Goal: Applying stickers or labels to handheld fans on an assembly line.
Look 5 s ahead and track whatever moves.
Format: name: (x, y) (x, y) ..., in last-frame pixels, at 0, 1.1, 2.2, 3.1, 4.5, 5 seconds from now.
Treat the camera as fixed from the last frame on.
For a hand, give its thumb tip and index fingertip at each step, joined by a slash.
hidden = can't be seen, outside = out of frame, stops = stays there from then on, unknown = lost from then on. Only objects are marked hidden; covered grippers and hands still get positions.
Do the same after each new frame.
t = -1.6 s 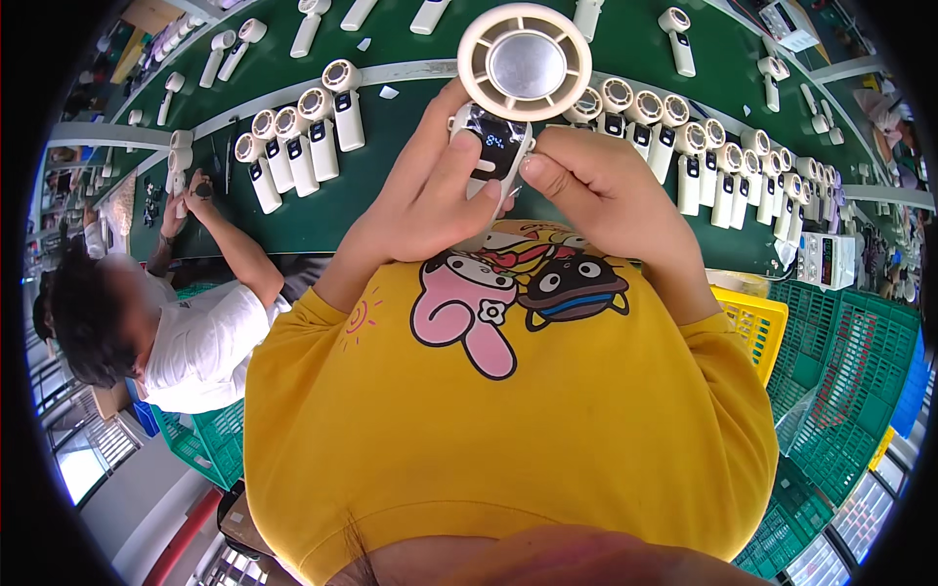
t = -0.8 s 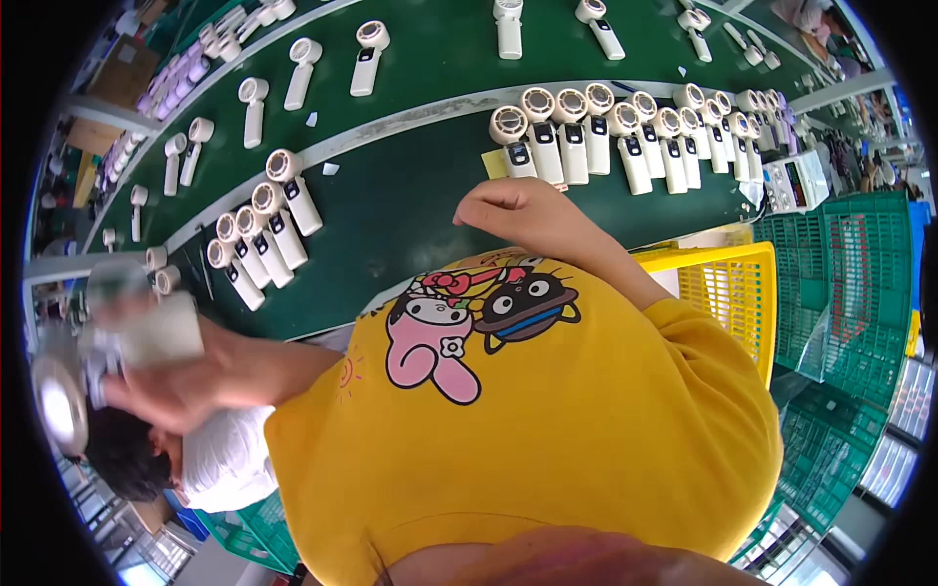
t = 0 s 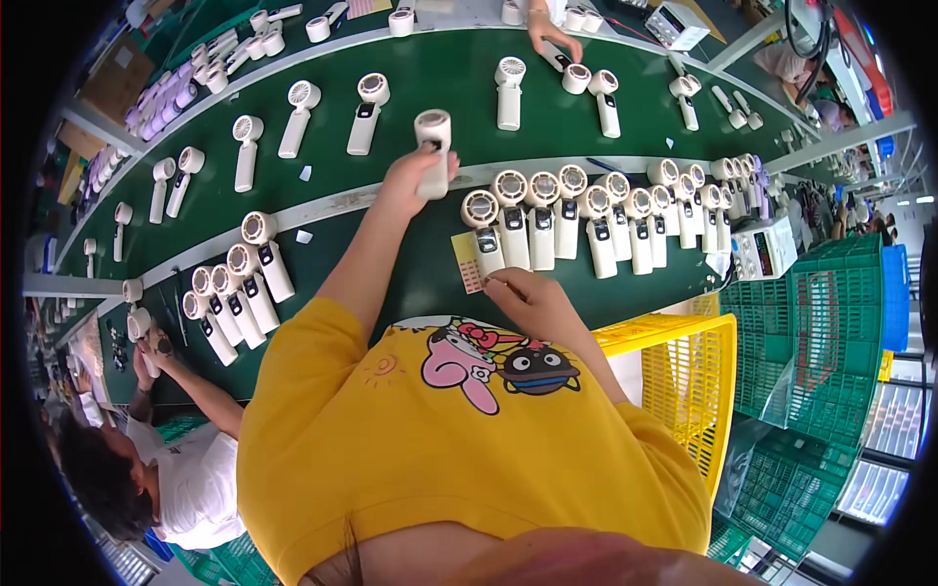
white handheld fan: (432, 152) (563, 99) stops
white handheld fan: (267, 255) (404, 261) (124, 533) (399, 335) (121, 505) (453, 139)
white charging cable: (485, 281) (461, 184) (412, 289) (437, 320) hidden (487, 303)
left hand: (433, 156)/(439, 145) (396, 320)/(399, 294) unknown
right hand: (496, 291)/(493, 288) (467, 199)/(443, 190) (423, 299)/(430, 300) (445, 327)/(471, 342) (415, 323)/(425, 335) (489, 319)/(492, 325)

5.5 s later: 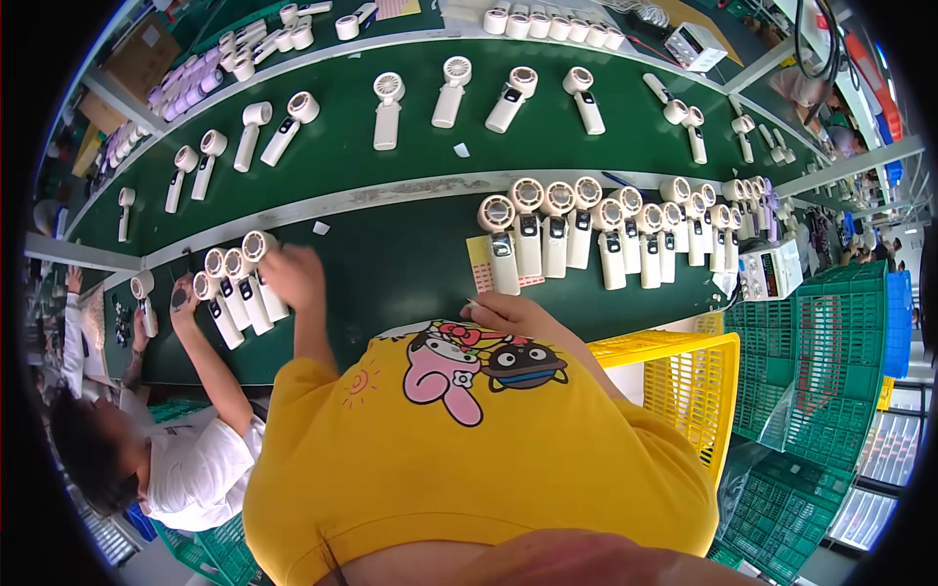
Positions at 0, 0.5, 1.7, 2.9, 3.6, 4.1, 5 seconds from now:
white handheld fan: (265, 275) (315, 256) (207, 560) (418, 311) (404, 298) (206, 482) (486, 178)
white charging cable: (473, 303) (453, 251) (473, 275) (445, 320) hidden hidden (458, 283)
left hand: (286, 249)/(281, 249) (337, 275)/(334, 263) outside/(151, 548) (403, 348)/(417, 270) (405, 326)/(411, 254) (147, 503)/(105, 438) (270, 298)/(260, 295)
right hand: (478, 308)/(471, 314) (457, 261)/(442, 272) (478, 289)/(474, 288) (444, 334)/(460, 351) (447, 327)/(446, 341) (406, 319)/(414, 324) (461, 291)/(462, 293)

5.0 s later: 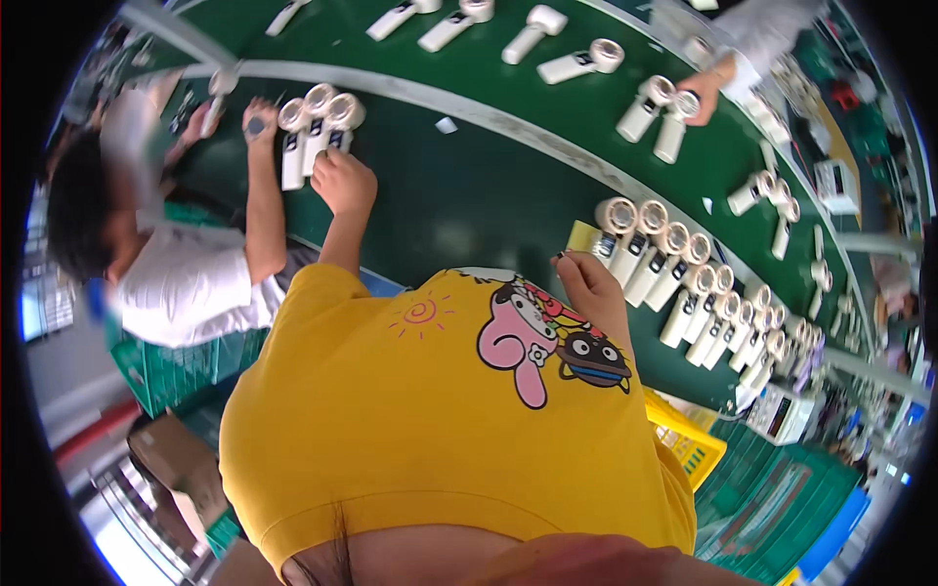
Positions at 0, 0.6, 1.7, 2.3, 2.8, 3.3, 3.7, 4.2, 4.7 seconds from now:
white handheld fan: (339, 136) (535, 210) (83, 315) (426, 165) (526, 244) (531, 241) (521, 235) (99, 311) (407, 98)
white charging cable: (560, 256) (621, 200) (531, 234) (530, 248) (541, 279) (558, 265) (546, 253) hidden hidden
left hand: (355, 161)/(347, 153) (508, 258)/(495, 224) (124, 298)/(112, 194) (412, 185)/(460, 148) (508, 275)/(551, 218) (501, 273)/(539, 182) (505, 275)/(539, 199) (94, 350)/(60, 255) (400, 104)/(417, 99)
right hand: (560, 266)/(556, 267) (640, 206)/(619, 186) (530, 249)/(525, 250) (547, 257)/(545, 266) (549, 286)/(548, 295) (545, 283)/(545, 282) (542, 272)/(533, 273) (529, 247)/(523, 253) (593, 252)/(586, 254)

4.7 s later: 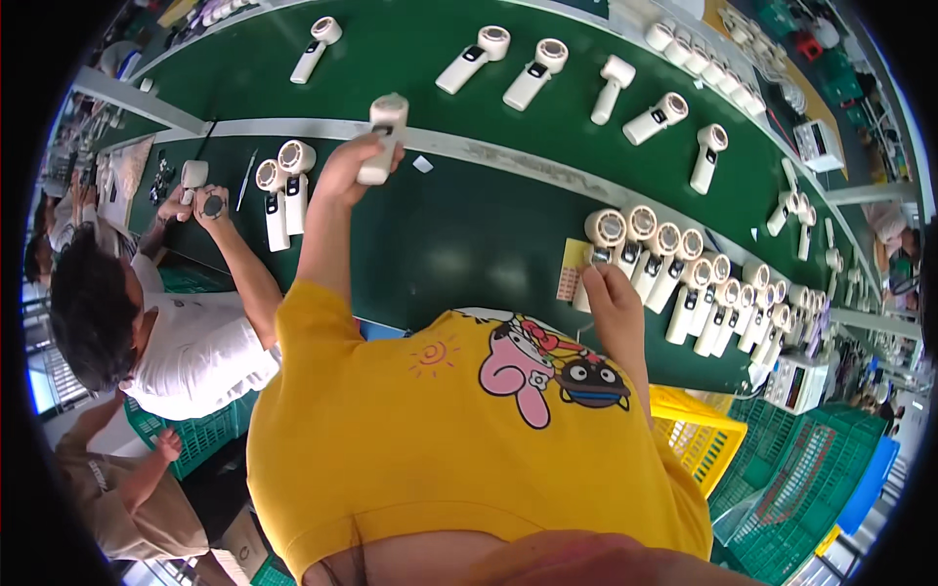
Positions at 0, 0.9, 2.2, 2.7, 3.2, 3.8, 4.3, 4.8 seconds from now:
white handheld fan: (383, 139) (553, 78) stops
white handheld fan: (295, 186) (363, 150) (205, 489) (184, 319) (528, 365) (530, 327) (504, 297) (234, 363)
white charging cable: hidden (555, 245) (561, 257) (555, 275) (555, 325) (547, 311) (511, 280) (482, 257)
left hand: (376, 147)/(393, 138) (395, 204)/(379, 198) (223, 521)/(234, 459) (154, 321)/(205, 222) (497, 337)/(559, 268) (499, 320)/(536, 239) (490, 295)/(517, 217) (194, 351)/(189, 218)
right hand: (590, 274)/(584, 275) (558, 257)/(544, 260) (566, 287)/(561, 264) (562, 297)/(561, 286) (559, 332)/(561, 336) (551, 312)/(547, 321) (545, 311)/(535, 317) (490, 272)/(489, 272)

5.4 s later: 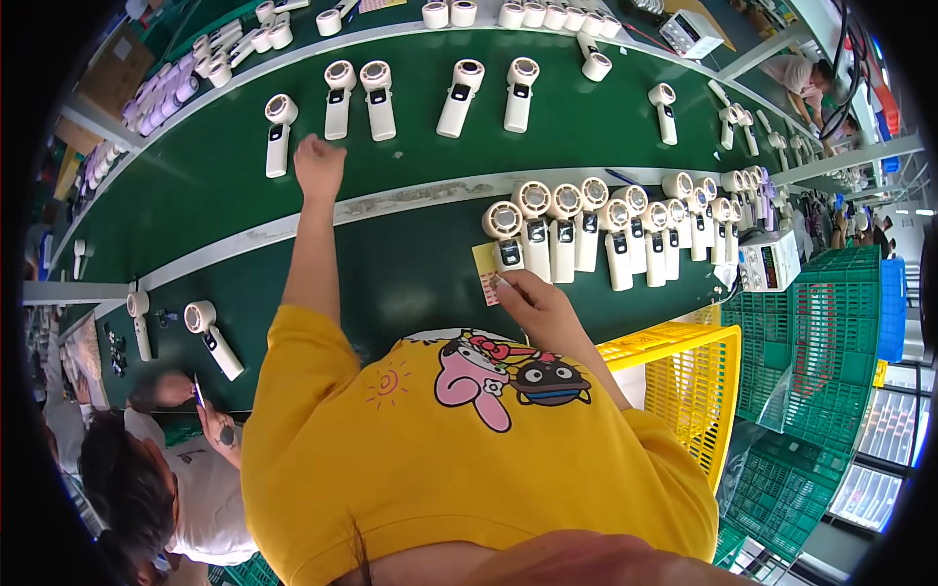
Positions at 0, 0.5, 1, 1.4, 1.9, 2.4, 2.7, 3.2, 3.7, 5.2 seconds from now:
white handheld fan: (211, 340) (211, 340) (233, 326) (376, 353) (455, 360) (186, 421) outside (250, 388) (427, 388) (157, 442)
white charging cable: (498, 277) (437, 315) (477, 310) (435, 203) (431, 240) (427, 277) (393, 313) (420, 309) (458, 339) hidden
left hand: (333, 150)/(322, 145) (241, 315)/(232, 320) (268, 315)/(261, 319) (411, 359)/(394, 325) (444, 366)/(421, 323) (171, 392)/(180, 327) outside/(182, 568) (229, 343)/(230, 294) (417, 373)/(433, 291) (138, 414)/(120, 352)
right hand: (500, 290)/(496, 291) (443, 327)/(444, 326) (479, 319)/(470, 334) (447, 233)/(429, 202) (515, 253)/(465, 241) (442, 316)/(419, 283) (410, 329)/(397, 313) (430, 327)/(430, 328) (462, 349)/(469, 357) (463, 345)/(458, 351)

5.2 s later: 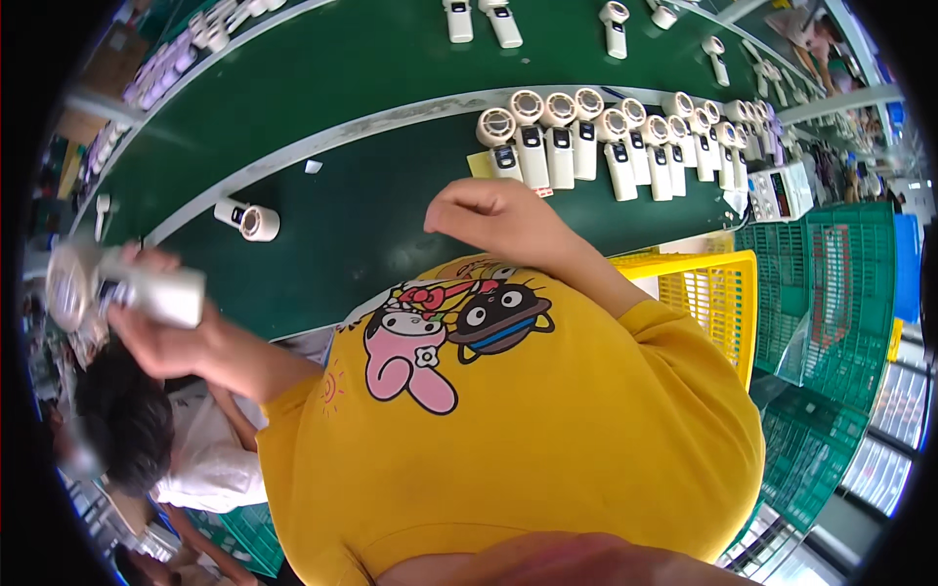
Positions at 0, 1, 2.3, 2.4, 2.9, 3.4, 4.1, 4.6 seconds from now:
white handheld fan: (120, 290) (451, 30) (451, 30) (451, 30) (451, 30) (451, 30) hidden hidden
white handheld fan: (501, 152) (501, 152) (416, 189) (409, 193) (409, 195) (418, 194) (368, 193) (367, 195)
white charging cable: hidden (536, 210) (482, 201) (475, 211) (469, 229) (465, 239) hidden hidden
yellow sheet of red stickers: (481, 166) (481, 166) (481, 166) (481, 166) (481, 166) (481, 166) (444, 222) (456, 214)
left hand: (122, 311)/(114, 253) (420, 76)/(420, 74) (423, 223)/(417, 168) (420, 226)/(411, 169) (420, 228)/(410, 169) (423, 228)/(414, 170) (378, 195)/(365, 202) (441, 230)/(435, 207)
right hand: (450, 218)/(446, 230) (534, 221)/(533, 220) (468, 211)/(462, 223) (462, 224)/(457, 233) (459, 242)/(458, 250) (454, 251)/(452, 258) (474, 257)/(455, 245) (492, 210)/(502, 196)

